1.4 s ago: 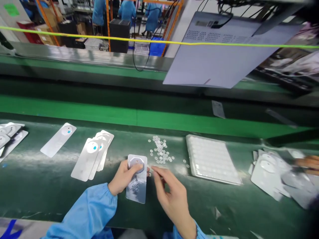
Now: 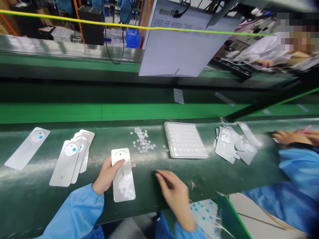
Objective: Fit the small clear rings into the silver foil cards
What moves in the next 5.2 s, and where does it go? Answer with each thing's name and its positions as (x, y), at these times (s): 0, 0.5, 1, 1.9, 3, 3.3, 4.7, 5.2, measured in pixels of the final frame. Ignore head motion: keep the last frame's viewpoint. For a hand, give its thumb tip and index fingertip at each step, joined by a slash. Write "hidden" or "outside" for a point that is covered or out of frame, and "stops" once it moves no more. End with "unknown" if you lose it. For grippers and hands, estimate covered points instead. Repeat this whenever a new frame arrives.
silver foil card: (123, 175) (121, 169) (116, 169) (127, 180) (125, 178) (126, 180) (90, 101) (90, 101)
silver foil card: (178, 96) (178, 96) (178, 96) (178, 96) (178, 96) (178, 96) (178, 96) (140, 88)
left hand: (128, 159)/(129, 157) (121, 154)/(123, 151) (125, 157)/(117, 142) (132, 170)/(136, 166) (134, 172)/(134, 160) (131, 173)/(120, 144) (145, 92)/(138, 87) (141, 94)/(135, 90)
right hand: (162, 177)/(159, 174) (132, 206)/(132, 189) (139, 203)/(133, 203) (134, 168)/(132, 173) (134, 168)/(134, 173) (131, 167)/(131, 171) (149, 161)/(137, 170) unknown

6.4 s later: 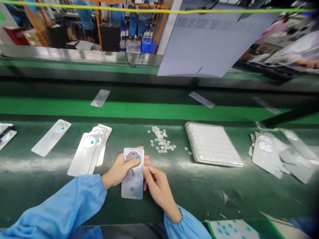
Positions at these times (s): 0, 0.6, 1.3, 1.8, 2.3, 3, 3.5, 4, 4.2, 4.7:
silver foil card: (133, 173) (133, 176) (134, 179) (134, 179) (127, 175) (272, 142) (254, 145) stops
silver foil card: (202, 100) (202, 100) (202, 100) (202, 100) (202, 100) (202, 100) (175, 84) (136, 170) (139, 178) (138, 184)
left hand: (143, 160)/(143, 150) (143, 163)/(141, 168) (142, 165)/(137, 171) (142, 162)/(145, 159) (141, 157)/(140, 155) (177, 166)/(177, 166) (163, 153)/(167, 159) (141, 153)/(141, 145) (145, 160)/(146, 152) (139, 157)/(149, 159)
right hand: (143, 168)/(141, 179) (148, 166)/(139, 159) (145, 164)/(139, 163) (160, 162)/(160, 166) outside (278, 122)/(282, 125) (182, 87)/(186, 81) (144, 184)/(142, 190) (160, 178)/(151, 172) (150, 169)/(145, 163)

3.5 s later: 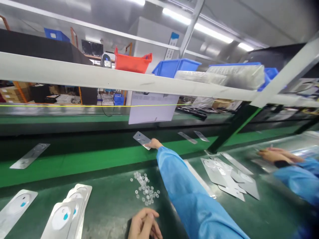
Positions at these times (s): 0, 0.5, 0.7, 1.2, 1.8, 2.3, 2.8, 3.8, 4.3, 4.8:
silver foil card: (143, 139) outside outside outside outside outside outside outside outside outside
left hand: (150, 210)/(157, 216) (128, 217)/(127, 204) (134, 227)/(134, 212) (127, 224)/(139, 222) (126, 222)/(139, 226) (125, 223)/(137, 226) (125, 217)/(138, 221) (124, 217)/(135, 211) (123, 219)/(136, 211) (124, 216)/(132, 209)
right hand: (148, 141)/(150, 135) outside outside outside/(134, 232) outside/(133, 236) outside outside unknown

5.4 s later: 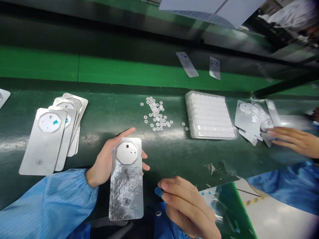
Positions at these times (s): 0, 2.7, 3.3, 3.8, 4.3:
silver foil card: (127, 178) hidden (246, 112) stops
silver foil card: (187, 64) (147, 50) (131, 174) (131, 178) hidden
left hand: (123, 135)/(134, 129) (137, 128)/(138, 123) (144, 147)/(140, 124) (142, 149)/(148, 133) unknown
right hand: (171, 194)/(163, 197) (146, 50)/(150, 55) (174, 155)/(161, 143) (148, 152)/(138, 145) (151, 148)/(146, 151)

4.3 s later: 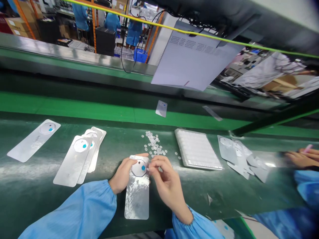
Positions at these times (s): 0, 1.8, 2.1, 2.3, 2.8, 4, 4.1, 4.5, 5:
silver foil card: hidden (139, 195) (136, 193) (133, 188) (235, 148) (234, 151) stops
silver foil card: (161, 108) (161, 108) (161, 108) (161, 108) (161, 108) (132, 99) (133, 97) (177, 181) (139, 175)
right hand: (152, 166)/(148, 170) (249, 218)/(242, 225) (236, 224)/(230, 218) (169, 193)/(162, 186) (247, 132)/(242, 145) (158, 142)/(148, 151) (159, 141)/(149, 149) (140, 160)/(137, 169) (147, 156)/(140, 154)

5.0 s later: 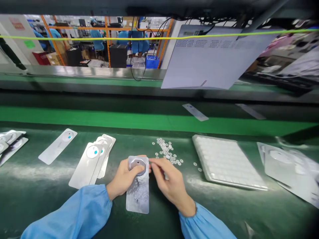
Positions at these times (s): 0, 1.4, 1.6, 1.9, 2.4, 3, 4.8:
silver foil card: (138, 185) (141, 181) (142, 182) (137, 183) (139, 181) (139, 192) (117, 102)
left hand: (146, 166)/(145, 157) (142, 165)/(143, 155) (144, 165)/(144, 155) (142, 165)/(143, 155) (141, 165)/(134, 147) (155, 187)/(158, 184) (142, 101)/(138, 97)

